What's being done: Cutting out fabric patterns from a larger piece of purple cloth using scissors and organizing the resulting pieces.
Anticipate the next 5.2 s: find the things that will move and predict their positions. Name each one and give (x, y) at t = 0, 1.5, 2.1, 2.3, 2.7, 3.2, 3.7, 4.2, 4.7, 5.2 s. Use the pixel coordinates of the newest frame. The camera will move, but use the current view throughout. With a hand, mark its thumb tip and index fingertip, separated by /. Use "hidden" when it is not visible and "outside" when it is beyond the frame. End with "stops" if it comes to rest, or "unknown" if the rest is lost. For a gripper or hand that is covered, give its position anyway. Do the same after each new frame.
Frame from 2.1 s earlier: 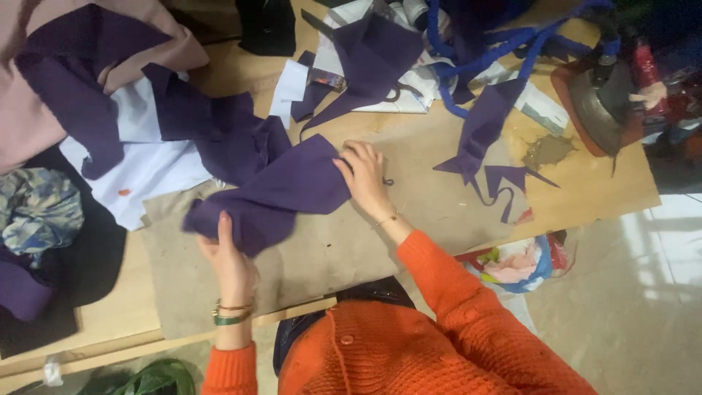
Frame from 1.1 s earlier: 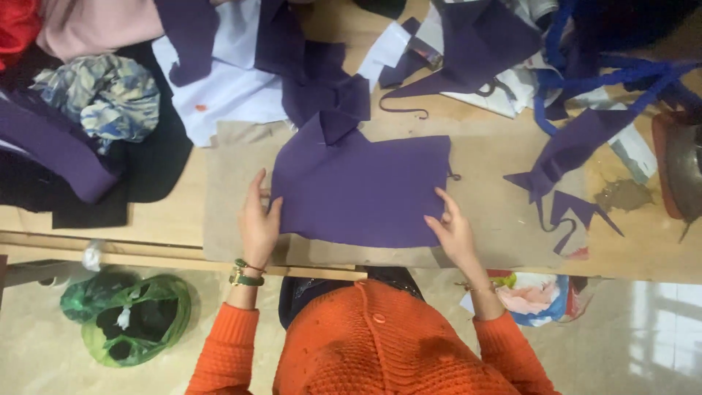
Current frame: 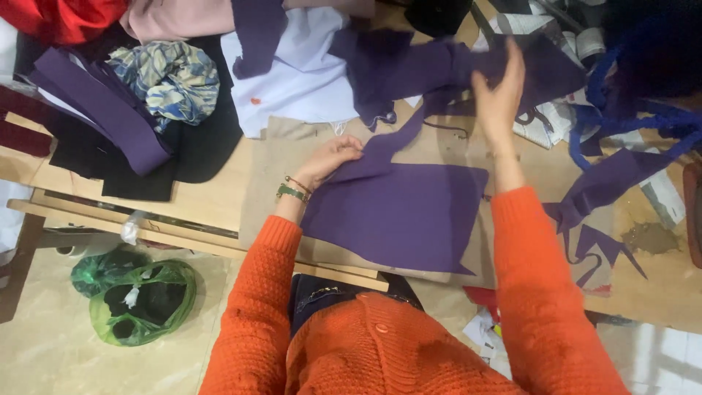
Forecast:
large purple fabric panel with long tail: (389, 208) (403, 179) (402, 183) (401, 183) (444, 173) (442, 183) (447, 176) (414, 213) (368, 315) (373, 316)
left hand: (361, 155)/(360, 151) (361, 214)/(356, 183) (347, 219)/(333, 190) (332, 209)/(313, 191) (424, 216)/(423, 208) (455, 265)/(466, 232) (420, 224)/(448, 205) (378, 241)/(384, 230) (298, 368)/(285, 384) (320, 364)/(330, 355)
right hand: (476, 77)/(504, 45) (452, 206)/(460, 182) (493, 216)/(506, 200) (456, 224)/(461, 205) (465, 193)/(432, 183) (485, 193)/(447, 185) (486, 187)/(449, 175) (423, 185)/(420, 174) (494, 358)/(498, 356) (510, 350)/(507, 355)

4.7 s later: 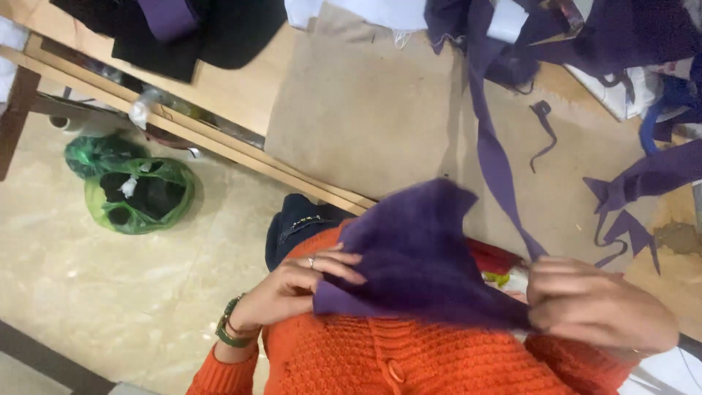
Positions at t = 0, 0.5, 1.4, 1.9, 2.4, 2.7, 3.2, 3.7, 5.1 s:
large purple fabric panel with long tail: (411, 258) (418, 261) (387, 106) (406, 135) (402, 131) (386, 131) stops
purple fabric offcut with narrow tab: hidden hidden hidden hidden hidden hidden outside outside (532, 158)
left hand: (330, 297)/(310, 308) (350, 297)/(364, 290) (297, 105)/(288, 99) (321, 140)/(309, 105) (440, 156)/(442, 117) (489, 180)/(500, 143) (537, 184)/(557, 149) (538, 181)/(560, 147) (495, 142)/(472, 112)
right hand: (538, 327)/(537, 325) (563, 324)/(551, 326) (443, 155)/(460, 156) (469, 190)/(493, 173) (471, 168)/(488, 144) (572, 160)/(589, 144) outside outside (572, 207)/(578, 187)

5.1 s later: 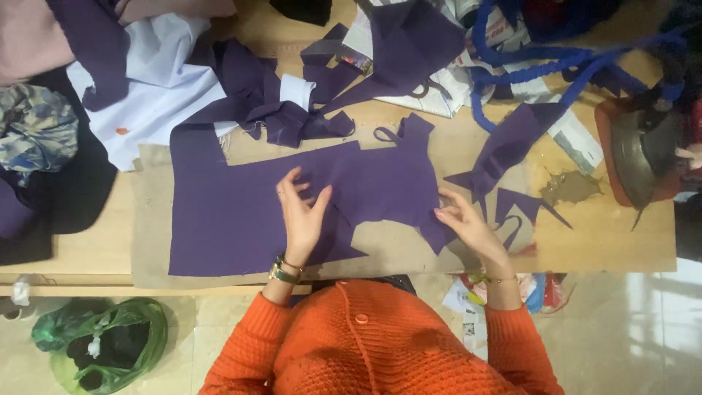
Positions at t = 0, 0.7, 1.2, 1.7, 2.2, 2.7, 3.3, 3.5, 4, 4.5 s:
purple fabric offcut with narrow tab: (378, 187) (377, 147) (290, 214) (282, 217) (277, 216) (287, 211) (292, 210) (316, 201) (475, 119) (467, 143)
purple fabric offcut with pointed end: (97, 46) (97, 46) (97, 46) (97, 46) (97, 46) (97, 46) (148, 102) (213, 165) (274, 143) (282, 145)
left hand: (333, 191)/(304, 173) (304, 137)/(298, 124) (219, 213)/(196, 202) (204, 192)/(200, 173) (200, 201)/(192, 181) (106, 129)/(92, 97) (173, 187)/(163, 203) (272, 254)/(265, 249) (212, 188)/(199, 177) (207, 180)/(187, 149)
right hand: (438, 212)/(441, 189) (464, 178)/(471, 166) (364, 252)/(364, 219) (370, 235)/(371, 222) (357, 232)/(361, 215) (353, 226)/(358, 219) (332, 200)/(342, 180) (326, 182)/(332, 173) (528, 104)/(558, 98) (366, 166)/(374, 146)

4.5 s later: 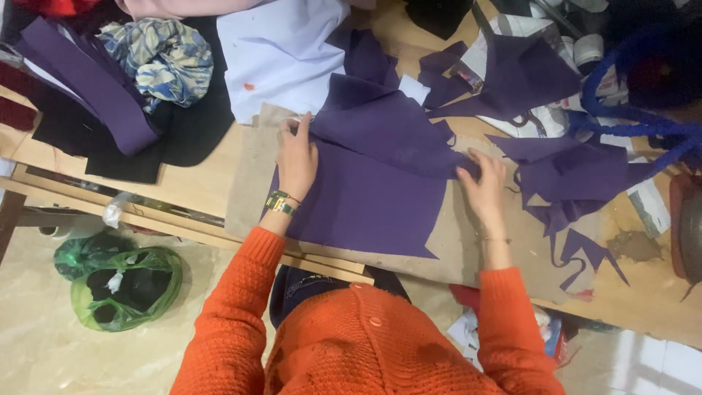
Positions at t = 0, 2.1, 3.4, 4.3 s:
purple fabric offcut with pointed end: (382, 132) (596, 253) (381, 187) (379, 195)
left hand: (313, 145)/(308, 112) (276, 106)/(256, 86) (322, 200)/(294, 179) (308, 161)/(278, 129)
right hand: (458, 170)/(470, 153) outside (475, 208)/(478, 197) (473, 104)/(467, 96)

